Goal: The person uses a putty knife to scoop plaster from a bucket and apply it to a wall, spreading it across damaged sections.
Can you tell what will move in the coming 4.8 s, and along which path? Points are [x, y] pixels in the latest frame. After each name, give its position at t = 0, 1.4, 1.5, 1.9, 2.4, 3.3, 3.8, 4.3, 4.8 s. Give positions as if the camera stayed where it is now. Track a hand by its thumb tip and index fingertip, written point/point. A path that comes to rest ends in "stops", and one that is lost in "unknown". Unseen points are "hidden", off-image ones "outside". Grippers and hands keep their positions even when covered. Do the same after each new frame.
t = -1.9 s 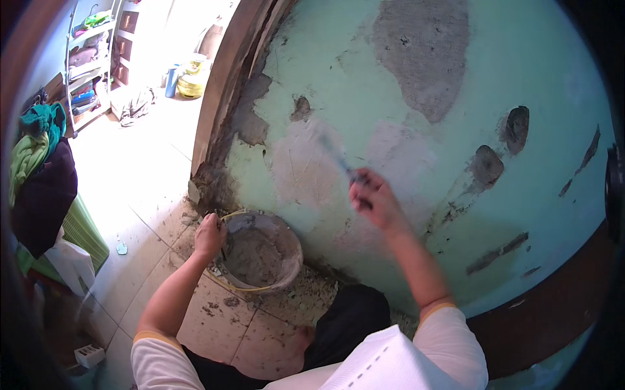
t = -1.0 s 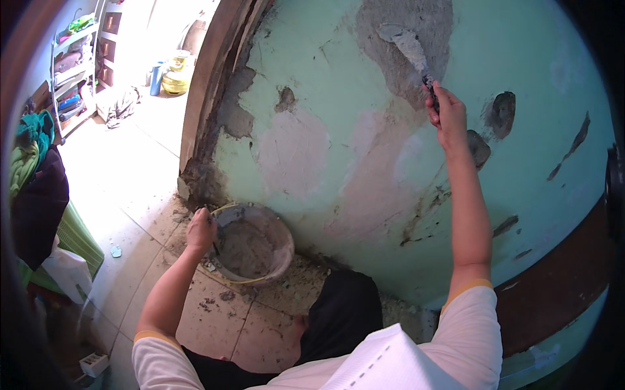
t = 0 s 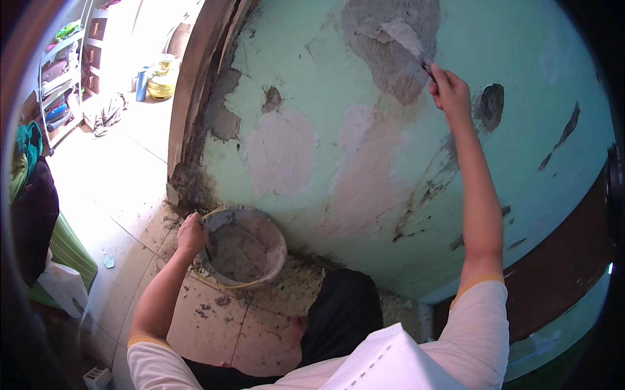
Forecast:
putty knife with dark handle: [416, 52] [406, 49] [396, 49] [397, 50] [391, 53] [408, 50] [252, 245] [233, 255] [242, 248]
right hand: [431, 67]/[426, 79] [417, 65]/[413, 80] [411, 66]/[411, 79] [408, 67]/[407, 82] [409, 72]/[412, 86] [424, 66]/[422, 76] [259, 241]/[265, 239] [234, 254]/[241, 254] [255, 242]/[259, 247]

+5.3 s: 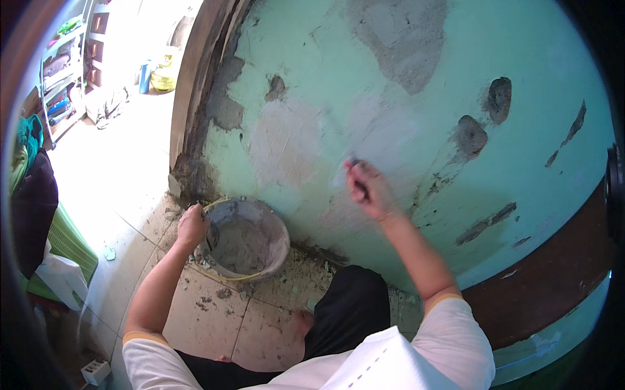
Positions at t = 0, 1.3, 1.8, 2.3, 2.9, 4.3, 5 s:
putty knife with dark handle: [349, 161] [421, 54] [430, 31] [418, 50] [419, 65] [403, 43] [420, 71]
right hand: [355, 167]/[347, 167] [428, 72]/[418, 82] [437, 51]/[429, 64] [422, 75]/[415, 90] [426, 86]/[414, 103] [410, 62]/[401, 82] [426, 92]/[423, 106]

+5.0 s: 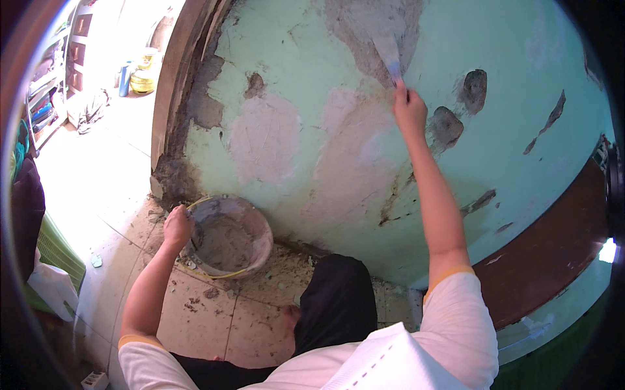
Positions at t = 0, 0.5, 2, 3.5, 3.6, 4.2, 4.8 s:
putty knife with dark handle: [393, 64] [401, 84] [394, 102] hidden [213, 251] [235, 242] [251, 233]
left hand: [189, 218]/[184, 215] [188, 219]/[184, 216] [189, 216]/[183, 214] [166, 208]/[158, 212] [163, 211]/[156, 214] [160, 220]/[153, 225] [160, 225]/[153, 228]
right hand: [398, 84]/[396, 98] [405, 103]/[398, 120] [402, 120]/[395, 137] [221, 255]/[222, 253] [221, 249]/[224, 248] [250, 235]/[252, 240] [270, 233]/[268, 239]

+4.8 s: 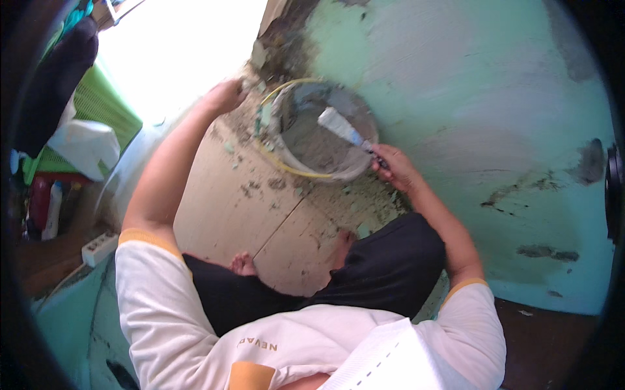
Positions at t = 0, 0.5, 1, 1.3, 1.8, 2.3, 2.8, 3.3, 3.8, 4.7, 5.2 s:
putty knife with dark handle: [352, 136] [543, 80] hidden hidden hidden hidden hidden hidden hidden hidden hidden
left hand: [245, 94]/[235, 95] [239, 108]/[231, 109] [246, 104]/[237, 104] [250, 105]/[242, 105] stops
right hand: [374, 146]/[367, 152] [547, 115]/[537, 116] unknown

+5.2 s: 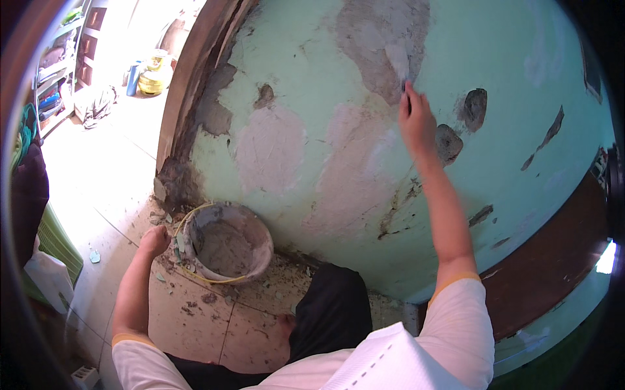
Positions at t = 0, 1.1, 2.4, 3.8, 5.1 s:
putty knife with dark handle: [401, 68] [407, 108] hidden [276, 193] [381, 52]
right hand: [405, 92]/[409, 80] [409, 131]/[414, 116] [225, 250]/[226, 251] [301, 195]/[292, 201] [386, 71]/[390, 60]

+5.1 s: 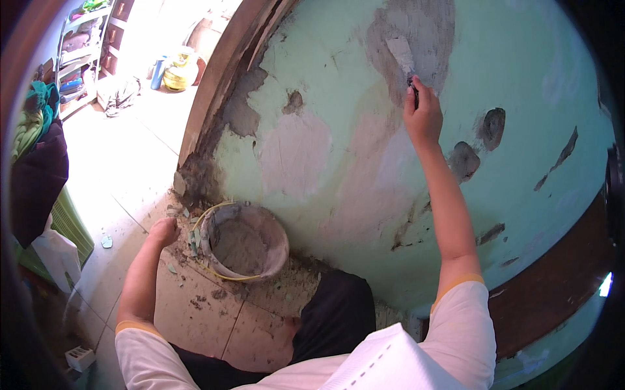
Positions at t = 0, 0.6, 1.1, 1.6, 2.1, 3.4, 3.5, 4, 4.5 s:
putty knife with dark handle: [406, 65] [416, 45] [427, 45] [417, 65] [410, 76] [419, 66] [417, 95] [420, 106] [419, 110]
right hand: [410, 84]/[414, 74] [417, 69]/[421, 58] [427, 67]/[432, 58] [416, 84]/[420, 73] [413, 95]/[416, 85] [422, 98]/[426, 86] [419, 120]/[424, 108] [422, 129]/[426, 119] [422, 136]/[426, 123]

